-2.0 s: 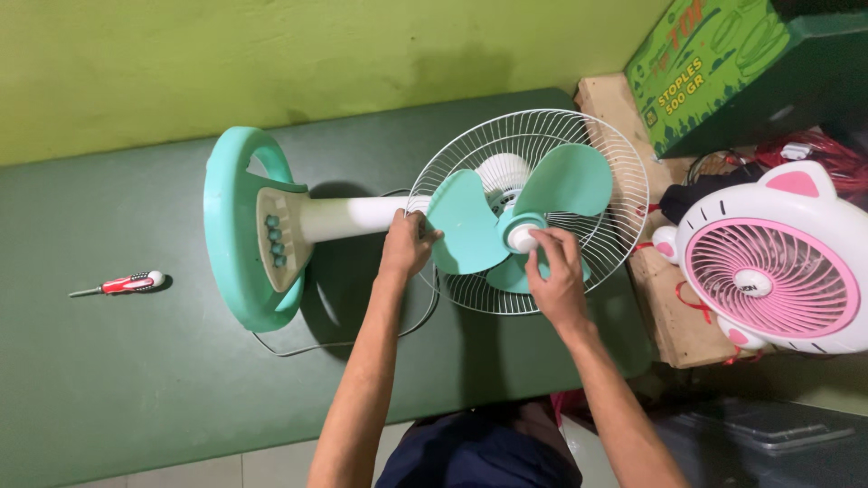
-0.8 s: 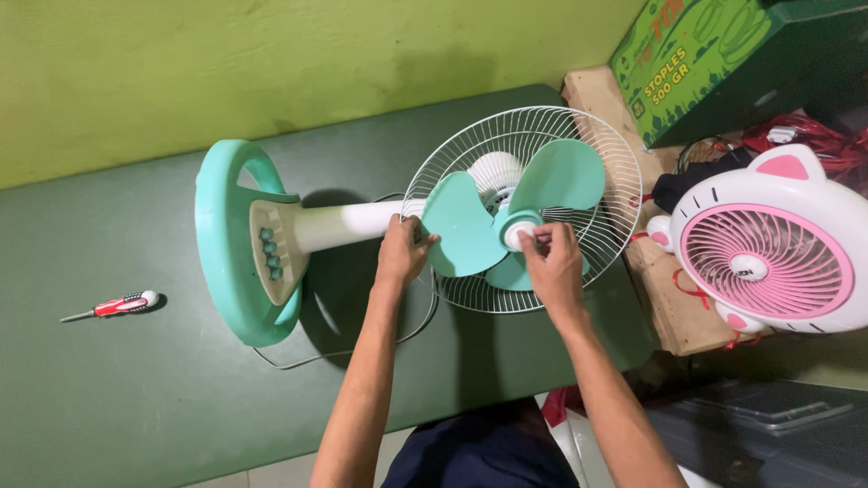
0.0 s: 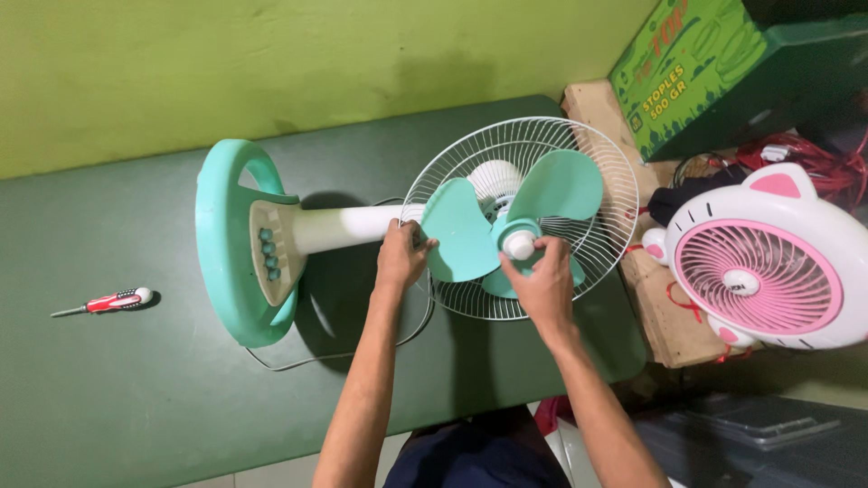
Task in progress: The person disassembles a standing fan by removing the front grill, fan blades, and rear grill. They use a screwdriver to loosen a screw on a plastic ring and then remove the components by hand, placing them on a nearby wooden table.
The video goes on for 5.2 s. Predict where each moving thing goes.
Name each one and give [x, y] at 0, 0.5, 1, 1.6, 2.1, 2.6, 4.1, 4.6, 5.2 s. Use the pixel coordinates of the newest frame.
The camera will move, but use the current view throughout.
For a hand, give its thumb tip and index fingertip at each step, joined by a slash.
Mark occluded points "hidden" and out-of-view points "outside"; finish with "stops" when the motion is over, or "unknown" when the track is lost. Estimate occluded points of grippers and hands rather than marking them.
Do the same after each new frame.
white blade cap nut: [519, 245] [519, 242] [523, 248] [552, 250] [477, 231] [351, 297] outside outside outside
left hand: [435, 241]/[417, 237] [436, 241]/[419, 238] [437, 243]/[419, 239] [434, 248]/[417, 226] [413, 269]/[404, 257] [321, 338]/[304, 323] outside outside outside
right hand: [510, 256]/[535, 248] [509, 258]/[530, 238] [507, 255]/[535, 244] [559, 245]/[540, 236] [481, 227]/[465, 223] [361, 273]/[336, 289] outside outside outside

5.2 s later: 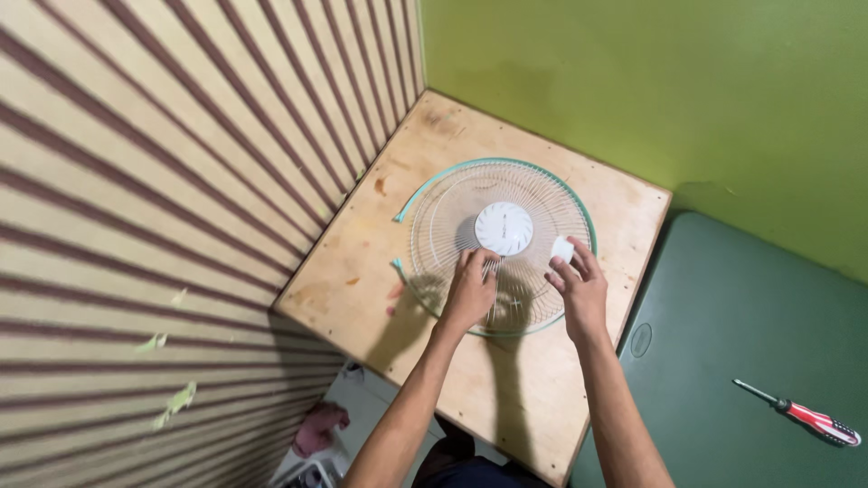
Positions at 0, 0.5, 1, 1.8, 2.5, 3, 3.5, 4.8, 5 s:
white blade cap nut: [562, 251] [513, 234] [509, 225] [496, 227] [496, 227] hidden hidden hidden hidden
left hand: [493, 271]/[493, 255] [491, 278]/[474, 234] [492, 275]/[475, 231] [541, 273]/[536, 253] outside outside outside outside outside
right hand: [556, 260]/[567, 240] [509, 246]/[520, 223] [511, 237]/[536, 223] [725, 391]/[717, 377] outside outside outside outside outside

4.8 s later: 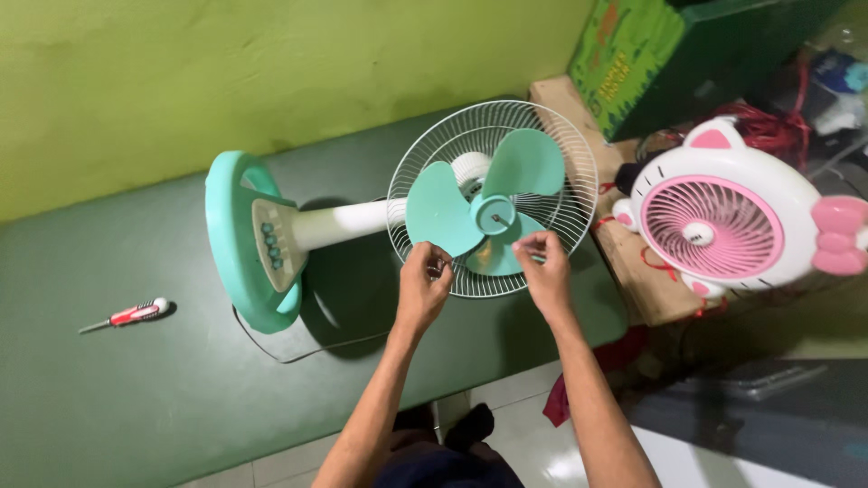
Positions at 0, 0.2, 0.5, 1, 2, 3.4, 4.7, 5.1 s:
teal three-blade fan propeller: [494, 214] [494, 214] [483, 214] [488, 214] [491, 217] [513, 215] [280, 290] [105, 403]
left hand: [449, 262]/[444, 259] [432, 249]/[421, 251] [383, 212]/[377, 193] [401, 193]/[395, 164] [415, 198]/[392, 160] [405, 190]/[399, 163] [239, 364]/[248, 350] outside/[38, 483]
right hand: [514, 245]/[526, 241] [483, 237]/[499, 207] [463, 236]/[477, 186] [460, 221]/[493, 184] [466, 222]/[489, 185] [481, 219]/[520, 187] [259, 313]/[260, 277] [61, 435]/[59, 399]

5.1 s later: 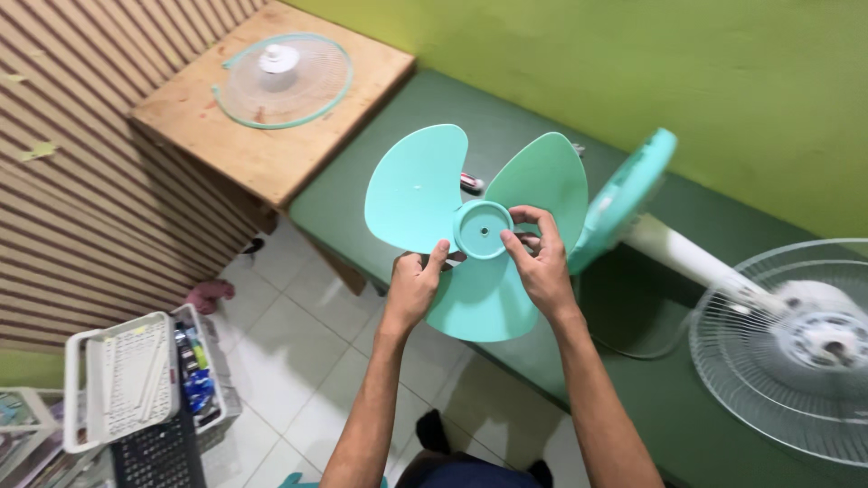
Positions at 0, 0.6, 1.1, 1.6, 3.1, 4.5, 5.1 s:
teal three-blade fan propeller: [483, 229] [337, 210] [278, 151] [275, 110] [303, 36] [313, 30] [313, 30]
left hand: [444, 242]/[457, 246] [276, 216]/[296, 226] [200, 132]/[220, 146] [200, 68]/[212, 90] [238, 11]/[244, 3] [249, 14]/[250, 2] [329, 103]/[339, 99]
right hand: [502, 235]/[512, 213] [385, 190]/[394, 176] [327, 119]/[330, 129] [327, 61]/[325, 68] [314, 37]/[331, 35] [342, 57]/[342, 58] [387, 178]/[400, 168]

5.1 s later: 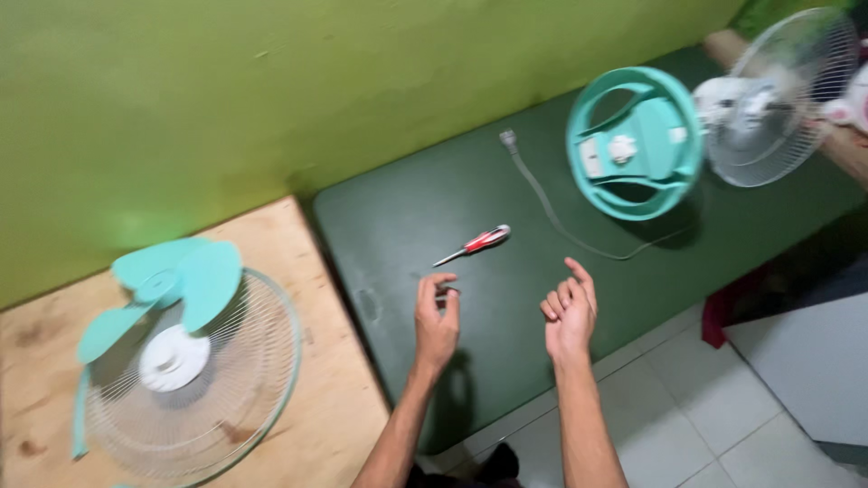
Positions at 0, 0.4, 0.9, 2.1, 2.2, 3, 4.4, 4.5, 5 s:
white rear grill lock nut: [759, 104] [759, 104] [759, 104] [759, 104] [759, 104] [762, 96] [747, 114] [746, 116] [741, 118]
left hand: [451, 290]/[453, 277] [690, 293]/[692, 281] [811, 274]/[811, 259] outside outside [840, 86]/[847, 54] [815, 88]/[808, 72] [816, 85]/[801, 79] [807, 92]/[796, 87]
right hand: [572, 280]/[567, 263] [783, 315]/[765, 306] outside outside outside outside outside stops

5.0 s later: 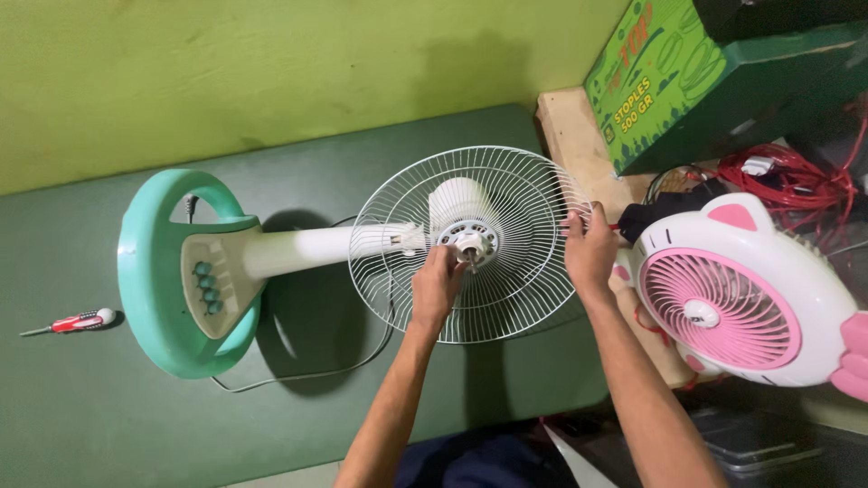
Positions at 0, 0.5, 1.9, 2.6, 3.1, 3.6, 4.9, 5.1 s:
left hand: [467, 265]/[453, 255] [470, 268]/[453, 243] [490, 253]/[459, 247] [488, 252]/[455, 238] [484, 253]/[470, 235] [495, 245]/[460, 241] [483, 245]/[457, 248] [479, 260]/[456, 226]
right hand: [572, 211]/[578, 210] [575, 213]/[578, 213] [570, 207]/[561, 202] [568, 210]/[555, 205] [569, 210]/[556, 207] [568, 211]/[555, 209] [541, 156]/[530, 148] [544, 156]/[533, 147]

